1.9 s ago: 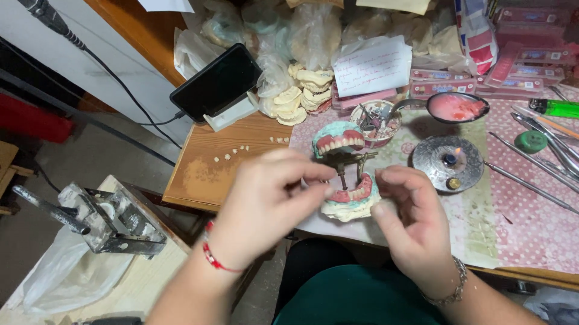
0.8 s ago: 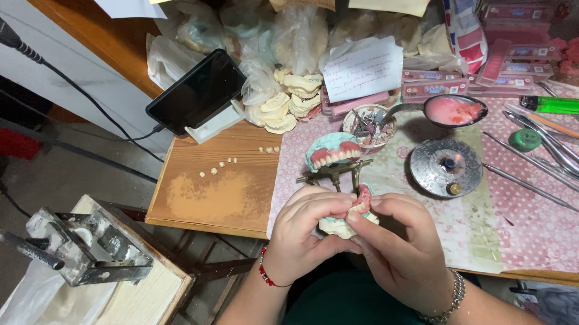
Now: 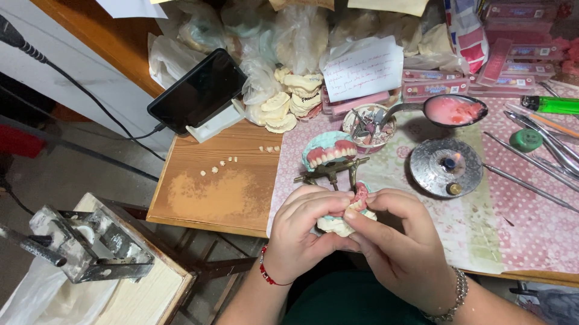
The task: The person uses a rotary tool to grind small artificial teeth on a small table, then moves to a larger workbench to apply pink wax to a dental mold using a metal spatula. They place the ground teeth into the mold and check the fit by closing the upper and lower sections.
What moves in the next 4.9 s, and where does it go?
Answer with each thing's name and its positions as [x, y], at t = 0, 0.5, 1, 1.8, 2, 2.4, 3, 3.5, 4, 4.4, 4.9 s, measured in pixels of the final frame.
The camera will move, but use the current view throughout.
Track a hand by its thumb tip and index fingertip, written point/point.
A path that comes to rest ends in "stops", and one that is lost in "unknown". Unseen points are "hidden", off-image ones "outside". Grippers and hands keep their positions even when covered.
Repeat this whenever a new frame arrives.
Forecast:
left hand: [358, 244]/[346, 203] [358, 245]/[346, 199] [360, 245]/[346, 204] [357, 248]/[346, 205] [357, 249]/[345, 202] [357, 248]/[345, 208] [357, 248]/[346, 206] [357, 248]/[345, 207] [358, 248]/[345, 208] [316, 228]/[286, 187] [307, 161]/[323, 138]
right hand: [360, 230]/[349, 214] [360, 232]/[350, 216] [361, 234]/[347, 219] [357, 237]/[348, 219] [357, 237]/[347, 222] [358, 238]/[349, 221] [355, 238]/[347, 220] [355, 238]/[347, 220] [356, 239]/[348, 221] [350, 248]/[384, 170] [346, 243]/[376, 167]

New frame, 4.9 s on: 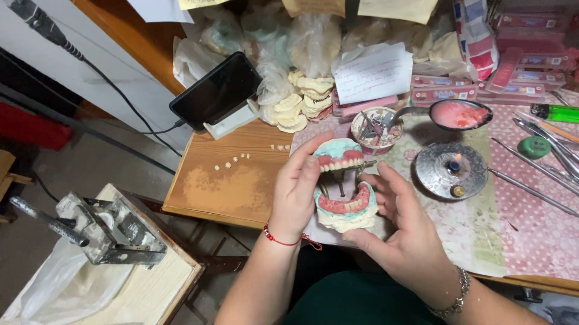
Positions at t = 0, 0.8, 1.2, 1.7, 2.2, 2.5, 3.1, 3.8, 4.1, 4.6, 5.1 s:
denture mold on a hinged articulator: [344, 186] [349, 202] [349, 203] [344, 194] stops
left hand: [314, 158]/[330, 137] [324, 196]/[336, 165] [324, 198]/[335, 165] [311, 174]/[324, 150] [331, 214]/[334, 212] [336, 218]/[340, 218] [341, 218]/[344, 222] [339, 220]/[340, 220] [341, 221]/[341, 218] [336, 224]/[336, 223] [340, 223]/[340, 219]
right hand: [349, 239]/[381, 168] [351, 246]/[377, 178] [350, 248]/[376, 179] [349, 247]/[377, 188] [347, 248]/[365, 193] [347, 246]/[364, 193] [351, 241]/[368, 194] [350, 246]/[374, 199] stops

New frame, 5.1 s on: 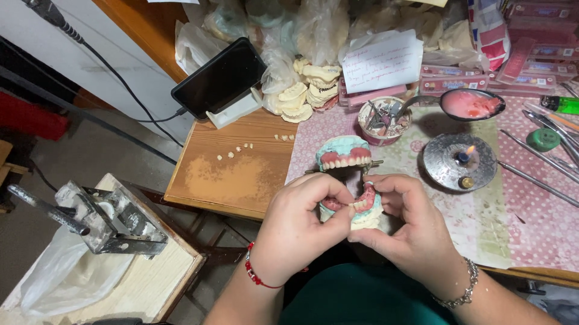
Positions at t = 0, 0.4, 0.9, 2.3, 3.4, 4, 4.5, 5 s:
small artificial tooth: [252, 145] [252, 145] [252, 145] [252, 145] [252, 145] [282, 181] [333, 242] [406, 303]
left hand: [347, 211]/[347, 208] [348, 208]/[349, 204] [349, 209]/[347, 207] [354, 208]/[348, 201] [236, 145]/[244, 136] [254, 140]/[253, 142] [331, 239]/[329, 230] [409, 316]/[406, 301]
right hand: [353, 239]/[377, 188] [370, 223]/[375, 186] [360, 207]/[358, 202] [362, 209]/[358, 202] [415, 199]/[424, 166] [410, 199]/[412, 179] [390, 261]/[369, 251] [400, 283]/[395, 292]

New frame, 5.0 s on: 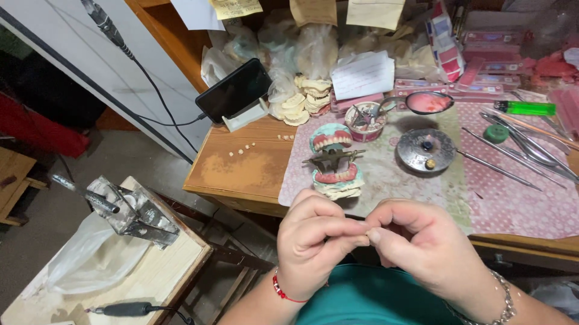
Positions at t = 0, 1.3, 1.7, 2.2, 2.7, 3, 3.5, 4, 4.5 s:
small artificial tooth: [367, 234] [427, 274] [397, 274] [255, 276] hidden hidden hidden outside outside
black rotary tool handpiece: [126, 309] [126, 309] [126, 309] [126, 309] [126, 309] [126, 309] [128, 306] [150, 315] [166, 316]
left hand: [367, 236]/[364, 226] [425, 281]/[421, 277] [395, 271]/[392, 270] [250, 274]/[252, 270] outside outside outside outside outside
right hand: [369, 232]/[366, 241] [426, 269]/[424, 281] [463, 241]/[468, 261] [450, 87]/[438, 81] [255, 278]/[245, 272] outside outside/[118, 314] outside outside/[172, 318]

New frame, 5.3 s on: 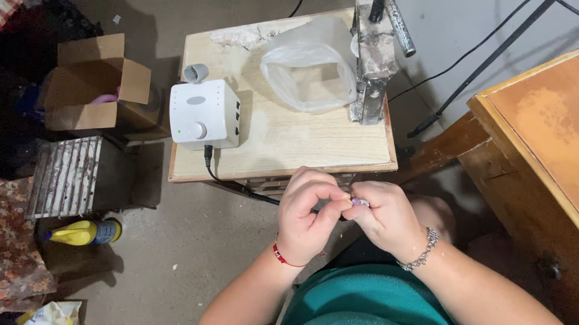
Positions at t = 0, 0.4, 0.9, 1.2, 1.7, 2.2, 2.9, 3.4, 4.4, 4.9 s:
small artificial tooth: [349, 201] [347, 201] [347, 200] [349, 200] [350, 202] [351, 202] [351, 210] [355, 213] [353, 208] hidden
black rotary tool handpiece: [363, 202] [361, 202] [362, 199] [364, 200] [362, 201] [364, 200] [365, 205] [369, 207] [387, 206] [358, 177]
left hand: [347, 196]/[343, 198] [347, 196]/[343, 198] [345, 196]/[341, 197] [347, 195]/[342, 197] [350, 198]/[346, 197] [348, 197]/[344, 198] [353, 205]/[349, 205] [355, 207]/[354, 206] [348, 204]/[349, 208] [283, 155]/[282, 156]
right hand: [346, 199]/[359, 212] [346, 197]/[359, 211] [343, 199]/[361, 207] [346, 196]/[360, 207] [346, 200]/[355, 213] [346, 197]/[363, 209] [346, 205]/[362, 212] [350, 203]/[365, 216] [356, 206]/[358, 211] [338, 186]/[349, 185]

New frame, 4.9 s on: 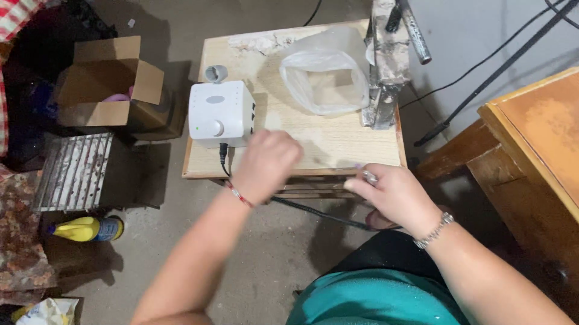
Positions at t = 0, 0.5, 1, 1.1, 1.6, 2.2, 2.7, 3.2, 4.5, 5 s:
black rotary tool handpiece: [371, 179] [293, 131] [311, 140] [311, 140] [311, 140] [311, 140] hidden hidden hidden hidden
left hand: [301, 154]/[299, 155] [252, 145]/[257, 141] [276, 138]/[270, 138] [316, 145]/[313, 143] outside outside outside outside outside outside
right hand: [352, 186]/[362, 186] [297, 148]/[290, 134] [386, 221]/[379, 200] [494, 299]/[485, 271] outside outside outside outside outside outside

